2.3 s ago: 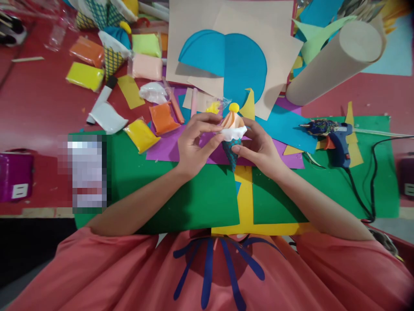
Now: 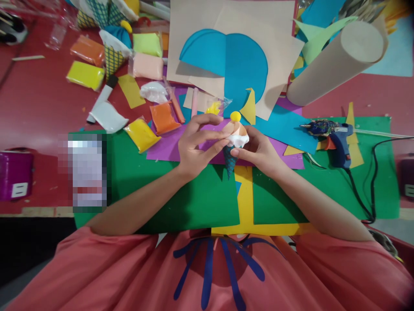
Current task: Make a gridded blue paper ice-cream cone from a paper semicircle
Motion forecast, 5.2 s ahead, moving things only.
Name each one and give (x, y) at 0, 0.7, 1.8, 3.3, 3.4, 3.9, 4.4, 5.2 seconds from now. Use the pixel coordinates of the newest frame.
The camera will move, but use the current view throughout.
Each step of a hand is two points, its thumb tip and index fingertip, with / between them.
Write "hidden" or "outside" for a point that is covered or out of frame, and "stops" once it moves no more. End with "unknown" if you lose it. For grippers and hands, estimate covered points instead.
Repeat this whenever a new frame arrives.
blue paper ice-cream cone with clay topping: (234, 140) (235, 140) (233, 140) (235, 129) (235, 129) (227, 134) (230, 127) (241, 133)
left hand: (227, 140)/(230, 133) (228, 143)/(234, 134) (226, 137)/(228, 137) (222, 136)/(230, 128) (223, 137)/(230, 126) (225, 134)/(233, 117) (231, 144)/(228, 109) (244, 154)/(236, 123)
right hand: (228, 152)/(230, 135) (226, 154)/(233, 134) (226, 152)/(235, 130) (231, 142)/(236, 128) (232, 142)/(236, 126) (230, 146)/(236, 121) (237, 147)/(233, 124) (245, 135)/(246, 113)

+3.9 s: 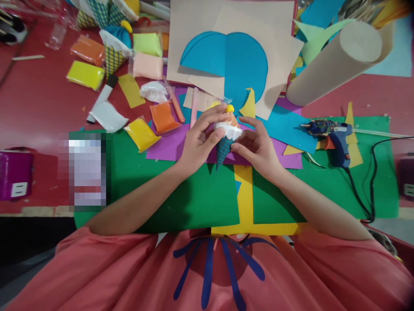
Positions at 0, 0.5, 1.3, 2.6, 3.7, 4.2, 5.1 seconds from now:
blue paper ice-cream cone with clay topping: (227, 134) (230, 127) (241, 133) (139, 4) (138, 13) stops
large rounded blue paper cutout: (234, 61) (234, 61) (234, 61) (234, 61) (223, 27) (243, 75) (256, 108)
left hand: (225, 133)/(233, 117) (231, 144)/(228, 109) (244, 153)/(236, 123) (138, 24)/(133, 6) (189, 26)/(183, 10) (219, 117)/(217, 99) (222, 136)/(222, 132)
right hand: (230, 146)/(236, 121) (237, 147)/(233, 123) (245, 135)/(246, 113) (237, 140)/(237, 117) (234, 140)/(231, 124) (249, 130)/(238, 120) (247, 127)/(245, 143)

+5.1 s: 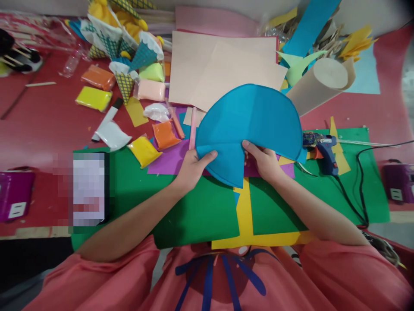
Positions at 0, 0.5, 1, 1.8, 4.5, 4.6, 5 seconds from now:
large rounded blue paper cutout: (250, 126) (245, 136) (246, 154) (244, 153) (243, 150) stops
scissors with red and yellow handles: hidden hidden hidden hidden (239, 81) (234, 85) (230, 79)
stack of beige paper sheets: (225, 71) (225, 71) (227, 74) (225, 73) (211, 28) (216, 35) (229, 53)
left hand: (220, 151)/(220, 146) (218, 150)/(218, 147) (222, 158)/(227, 157) (222, 157)/(225, 159) (232, 88)/(228, 84) (229, 89)/(213, 84) (218, 79)/(202, 86)
right hand: (243, 141)/(242, 156) (302, 98)/(287, 99) (217, 109)/(220, 83) (210, 111)/(211, 92) (234, 49)/(229, 59) unknown

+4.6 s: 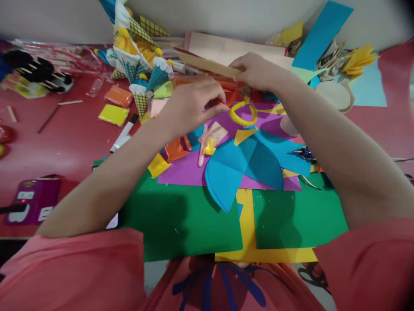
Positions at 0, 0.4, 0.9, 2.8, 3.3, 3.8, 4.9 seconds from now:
large rounded blue paper cutout: (245, 164) (245, 164) (245, 164) (216, 153) (218, 152) (236, 167) (238, 171)
scissors with red and yellow handles: (238, 105) (234, 103) (249, 162) hidden hidden (285, 204) (285, 209)
stack of beige paper sheets: (222, 60) (233, 75) stops
left hand: (233, 109)/(219, 103) (223, 104)/(208, 108) (252, 202)/(250, 196) (204, 158)/(201, 135) (207, 163)/(200, 134) (218, 178)/(218, 146) (220, 179)/(223, 150)

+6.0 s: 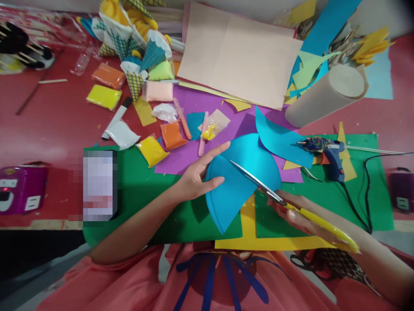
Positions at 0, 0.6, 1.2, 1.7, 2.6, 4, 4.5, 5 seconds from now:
large rounded blue paper cutout: (245, 167) (245, 168) (247, 171) (251, 172) (252, 172) (254, 177) stops
scissors with red and yellow handles: (281, 200) (280, 201) (279, 203) (279, 203) (280, 203) (277, 204) (277, 204) (300, 165)
left hand: (226, 178)/(228, 142) (226, 180)/(230, 143) (227, 184)/(232, 146) (226, 175)/(236, 152) (226, 177)/(234, 159) (226, 182)/(235, 158) (227, 181)/(237, 159) (209, 168)/(223, 153)

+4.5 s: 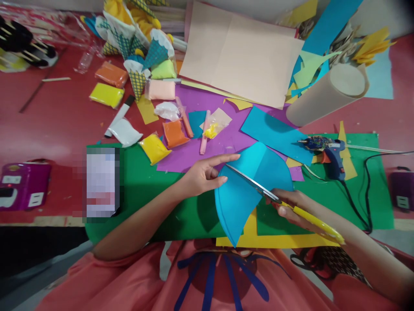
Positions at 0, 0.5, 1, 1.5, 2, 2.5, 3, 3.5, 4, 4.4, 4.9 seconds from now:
large rounded blue paper cutout: (255, 175) (254, 174) (258, 183) (264, 136) (244, 98) stops
small blue paper quarter circle: hidden (220, 187) (220, 191) (217, 165) (219, 139) (245, 157) (246, 167) (244, 156) (243, 159) (246, 164) (242, 171)
scissors with red and yellow handles: (278, 200) (301, 161) (242, 89) (247, 91) stops
pink pen: (205, 132) (205, 132) (205, 132) (205, 132) (205, 132) (205, 132) (205, 132) (241, 130) (279, 128) (275, 133) (294, 135)
yellow clay in clear wrapper: (212, 130) (212, 130) (212, 130) (212, 130) (212, 130) (212, 130) (212, 130) (214, 131) (216, 131) (204, 119) (204, 119)
left hand: (228, 179)/(238, 157) (211, 166)/(224, 152) (212, 169)/(228, 158) (206, 149)/(212, 134) (205, 145)/(200, 119) (230, 175)/(243, 170) (243, 180)/(248, 166) (241, 179)/(246, 166) (242, 176)/(244, 153) (243, 181)/(248, 159) (241, 192)/(247, 167)
right hand: (272, 209)/(268, 210) (285, 170)/(282, 164) (247, 102)/(249, 87) (281, 111)/(281, 126) (247, 121)/(247, 99) (259, 151)/(248, 145) (240, 148)/(229, 148) (183, 149)/(182, 152) (270, 136)/(263, 122) (271, 136)/(264, 139) (286, 139)/(281, 141)

